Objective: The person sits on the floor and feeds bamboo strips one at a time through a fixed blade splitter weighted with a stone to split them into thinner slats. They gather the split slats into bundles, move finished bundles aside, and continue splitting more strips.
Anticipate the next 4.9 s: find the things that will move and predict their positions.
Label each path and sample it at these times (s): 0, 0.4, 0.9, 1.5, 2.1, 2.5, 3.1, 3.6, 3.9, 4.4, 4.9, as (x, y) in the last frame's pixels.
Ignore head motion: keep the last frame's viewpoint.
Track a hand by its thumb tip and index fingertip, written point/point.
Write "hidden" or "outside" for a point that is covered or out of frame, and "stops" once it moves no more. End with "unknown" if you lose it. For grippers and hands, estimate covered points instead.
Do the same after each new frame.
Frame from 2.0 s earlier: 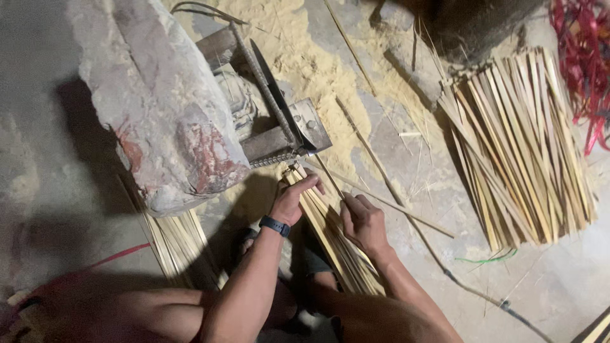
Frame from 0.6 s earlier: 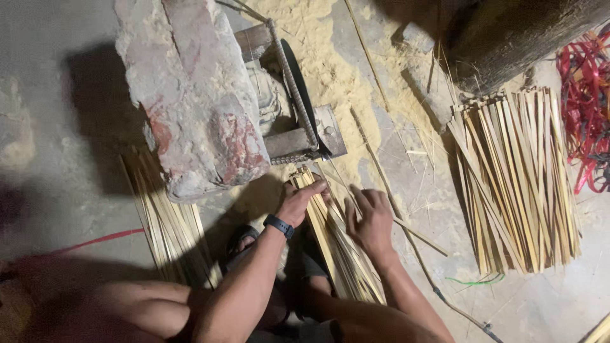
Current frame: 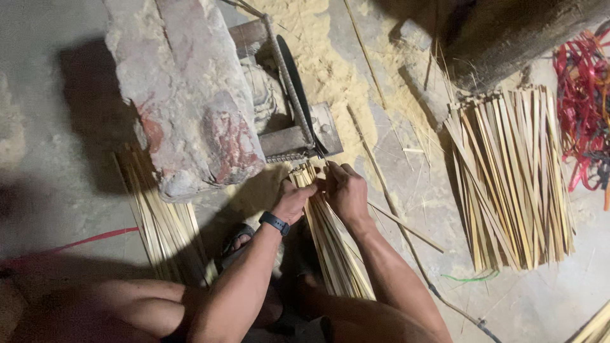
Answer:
thin bamboo strip: hidden (340, 225) (351, 226) (358, 218) (351, 214) hidden hidden hidden hidden hidden hidden
thin bamboo strip: hidden hidden hidden hidden hidden (347, 228) (351, 216) hidden hidden hidden hidden
left hand: (317, 184)/(313, 181) (323, 192)/(323, 189) (321, 194)/(325, 186) (319, 187)/(317, 183) (317, 185)/(297, 179) (325, 188)/(326, 185) (318, 187)/(302, 180) (325, 191)/(315, 185) (320, 190)/(318, 185) (319, 185)/(324, 182) (318, 186)/(286, 183)
right hand: (330, 175)/(329, 167) (335, 216)/(334, 213) (344, 214)/(342, 208) (340, 191)/(340, 182) (329, 176)/(329, 169) (340, 213)/(341, 200) (334, 191)/(336, 181) (345, 214)/(341, 212) (344, 199)/(341, 192) (342, 196)/(346, 189) (336, 188)/(336, 179)

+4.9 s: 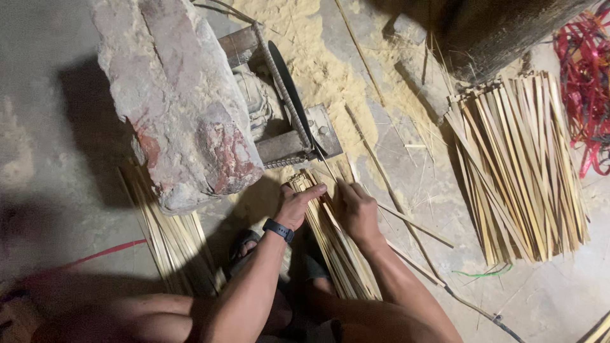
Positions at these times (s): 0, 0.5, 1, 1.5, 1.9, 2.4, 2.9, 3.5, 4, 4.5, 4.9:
left hand: (321, 188)/(289, 186) (323, 185)/(327, 179) (317, 183)/(304, 179) (321, 191)/(321, 179) (321, 191)/(320, 187) (318, 188)/(314, 186) (322, 191)/(324, 178) (320, 191)/(316, 186) (319, 192)/(319, 183) (318, 188)/(314, 182) (316, 180)/(316, 177)
right hand: (338, 190)/(337, 181) (344, 216)/(348, 199) (332, 188)/(330, 171) (341, 191)/(339, 184) (346, 207)/(348, 194) (331, 181)/(331, 173) (343, 217)/(340, 212) (341, 193)/(341, 188) (342, 210)/(345, 200) (333, 179)/(331, 180) (341, 207)/(347, 196)

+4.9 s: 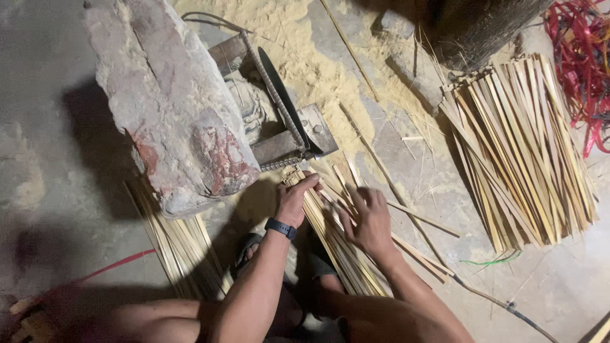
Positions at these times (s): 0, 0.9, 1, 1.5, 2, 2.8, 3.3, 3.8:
left hand: (316, 179)/(316, 176) (313, 185)/(310, 178) (313, 186)/(311, 177) (316, 188)/(313, 181) (317, 187)/(313, 176) (315, 194)/(317, 181) (322, 190)/(319, 182) (316, 190)/(309, 176)
right hand: (341, 202)/(346, 191) (340, 192)/(342, 200) (336, 188)/(337, 191) (343, 190)/(349, 188) (335, 183)/(333, 176) (346, 195)/(342, 188) (340, 212)/(341, 195) (332, 178)/(329, 181)

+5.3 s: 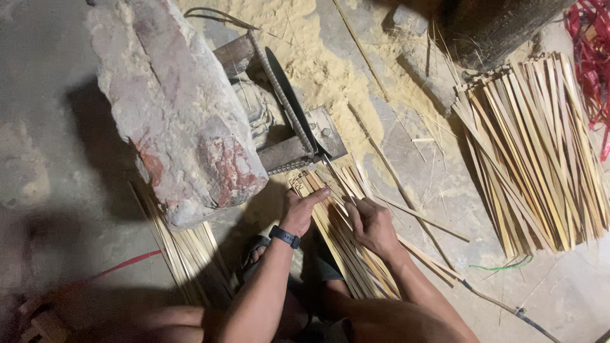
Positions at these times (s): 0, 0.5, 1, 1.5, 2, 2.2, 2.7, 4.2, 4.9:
right hand: (350, 207)/(346, 201) (332, 178)/(331, 189) (350, 209)/(351, 205) (350, 195)/(350, 183) (347, 192)/(343, 185) (333, 179)/(334, 179) (347, 203)/(348, 195) (351, 218)/(353, 202) (356, 202)/(358, 191)

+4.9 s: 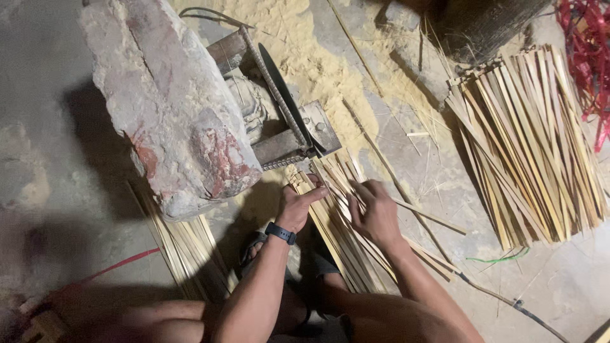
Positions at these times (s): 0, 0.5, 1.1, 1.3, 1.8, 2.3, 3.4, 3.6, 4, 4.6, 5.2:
left hand: (324, 191)/(310, 183) (319, 189)/(313, 182) (320, 179)/(304, 177) (318, 185)/(316, 175) (324, 184)/(322, 175) (322, 186)/(313, 175) (324, 186)/(325, 173) (320, 187)/(314, 171) (328, 190)/(328, 184) (325, 186)/(323, 184) (322, 184)/(319, 183)
right hand: (351, 195)/(352, 184) (342, 186)/(337, 175) (347, 203)/(343, 196) (334, 179)/(332, 166) (345, 206)/(343, 200) (347, 193)/(342, 178) (345, 190)/(341, 185) (331, 180)/(327, 161) (347, 211)/(344, 190) (348, 199)/(348, 181) (337, 192)/(336, 177)

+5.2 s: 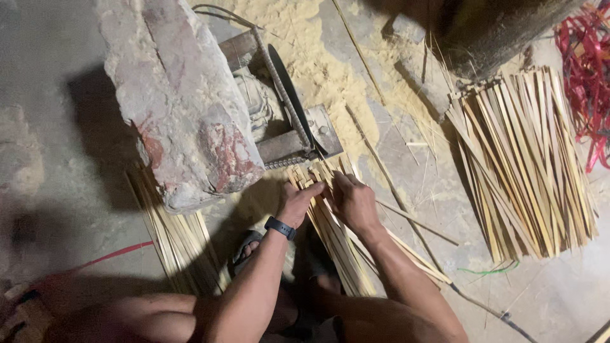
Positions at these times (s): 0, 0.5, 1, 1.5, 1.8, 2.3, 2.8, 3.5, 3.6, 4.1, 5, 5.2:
left hand: (321, 187)/(317, 185) (320, 186)/(304, 180) (320, 182)/(319, 178) (319, 188)/(316, 176) (322, 188)/(323, 179) (317, 185)/(314, 173) (322, 182)/(301, 183) (321, 188)/(319, 182) (325, 186)/(324, 184) (317, 189)/(316, 176) (317, 187)/(311, 185) (319, 184)/(309, 179)
right hand: (336, 196)/(336, 180) (347, 198)/(344, 191) (345, 195)/(349, 185) (335, 182)/(332, 170) (346, 219)/(347, 208) (344, 193)/(342, 186) (351, 213)/(352, 198) (350, 204)/(352, 190) (347, 215)/(349, 203) (334, 180)/(329, 166) (327, 182)/(331, 167) (336, 192)/(337, 175)

